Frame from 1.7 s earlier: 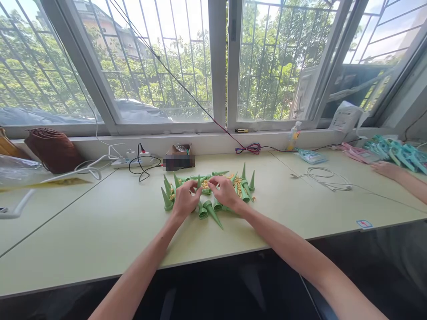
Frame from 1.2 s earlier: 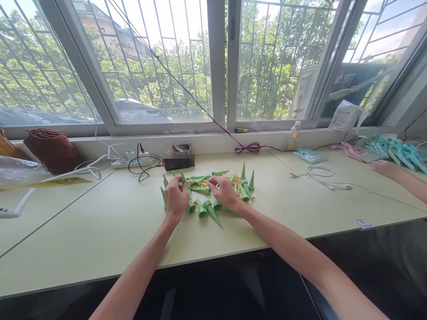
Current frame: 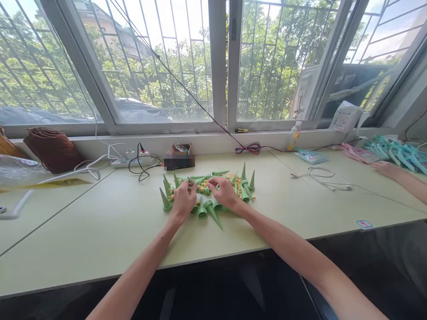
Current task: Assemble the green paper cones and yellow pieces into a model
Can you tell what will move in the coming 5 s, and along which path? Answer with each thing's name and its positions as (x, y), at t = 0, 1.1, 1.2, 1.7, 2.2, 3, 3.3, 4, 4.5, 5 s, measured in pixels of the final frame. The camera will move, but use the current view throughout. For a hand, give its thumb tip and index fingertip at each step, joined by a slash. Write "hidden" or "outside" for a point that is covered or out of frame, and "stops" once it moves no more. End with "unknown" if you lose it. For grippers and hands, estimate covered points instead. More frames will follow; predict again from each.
green paper cone: (189, 182) (183, 179) (182, 179) (178, 180) (183, 181) (185, 183) stops
left hand: (197, 183)/(196, 187) (188, 179)/(187, 184) (189, 179)/(189, 184) (185, 178)/(185, 185) (191, 178)/(189, 189) (191, 181)/(187, 191) (191, 182)/(187, 191) (194, 185)/(191, 188) (186, 185)/(184, 175) (190, 182)/(187, 176)

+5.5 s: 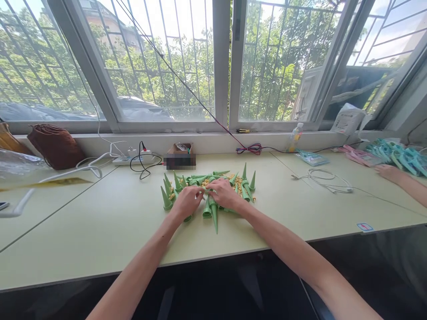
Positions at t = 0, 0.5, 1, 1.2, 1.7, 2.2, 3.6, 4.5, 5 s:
green paper cone: (205, 191) (206, 192) (208, 192) (206, 192) (209, 187) (212, 180) (209, 175) stops
left hand: (202, 193)/(206, 194) (207, 195)/(210, 195) (200, 194)/(202, 198) (198, 192)/(198, 198) (210, 186)/(210, 190) (210, 177)/(208, 189) (211, 181)/(209, 186) stops
right hand: (208, 192)/(205, 191) (210, 192)/(206, 192) (210, 192)/(209, 192) (211, 192)/(209, 192) (212, 192)/(210, 191) (216, 178)/(214, 179) (213, 184)/(211, 186) (227, 182)/(223, 184) (225, 191)/(224, 193)

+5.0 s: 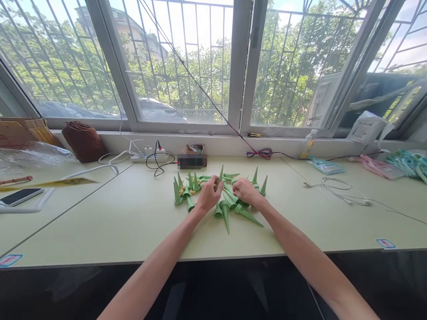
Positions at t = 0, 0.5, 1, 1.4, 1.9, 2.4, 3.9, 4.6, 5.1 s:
right hand: (234, 193)/(234, 195) (231, 182)/(230, 184) (224, 183)/(224, 186) (223, 184)/(223, 178) (226, 182)/(224, 177) (223, 183)/(225, 178) (223, 181)/(223, 185) (224, 181)/(224, 186) (225, 180)/(226, 188)

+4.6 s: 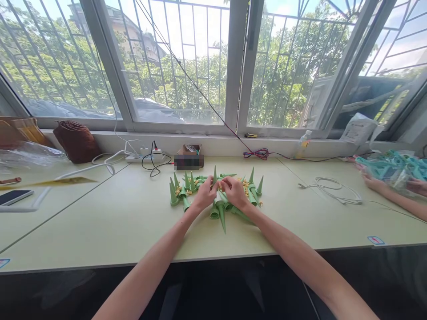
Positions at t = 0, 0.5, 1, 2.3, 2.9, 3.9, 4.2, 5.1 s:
left hand: (219, 182)/(214, 187) (219, 183)/(214, 186) (220, 182)/(215, 186) (223, 190)/(220, 186) (222, 189)/(219, 184) (217, 191)/(221, 184) (218, 191)/(221, 180) (219, 190)/(220, 177)

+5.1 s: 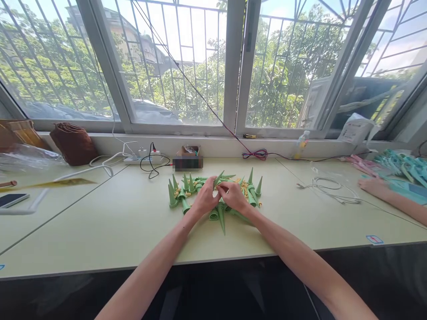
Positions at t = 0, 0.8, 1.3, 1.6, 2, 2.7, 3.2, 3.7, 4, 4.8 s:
left hand: (219, 191)/(219, 178) (218, 190)/(219, 187) (220, 189)/(217, 187) (220, 189)/(217, 186) (217, 192)/(218, 185) (218, 193)/(219, 185) stops

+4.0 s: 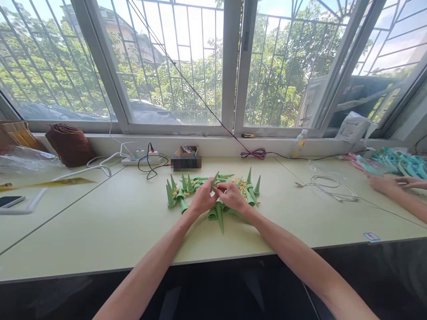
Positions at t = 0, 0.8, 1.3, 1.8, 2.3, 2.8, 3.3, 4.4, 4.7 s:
left hand: (216, 192)/(219, 183) (216, 193)/(220, 186) (216, 193)/(218, 187) stops

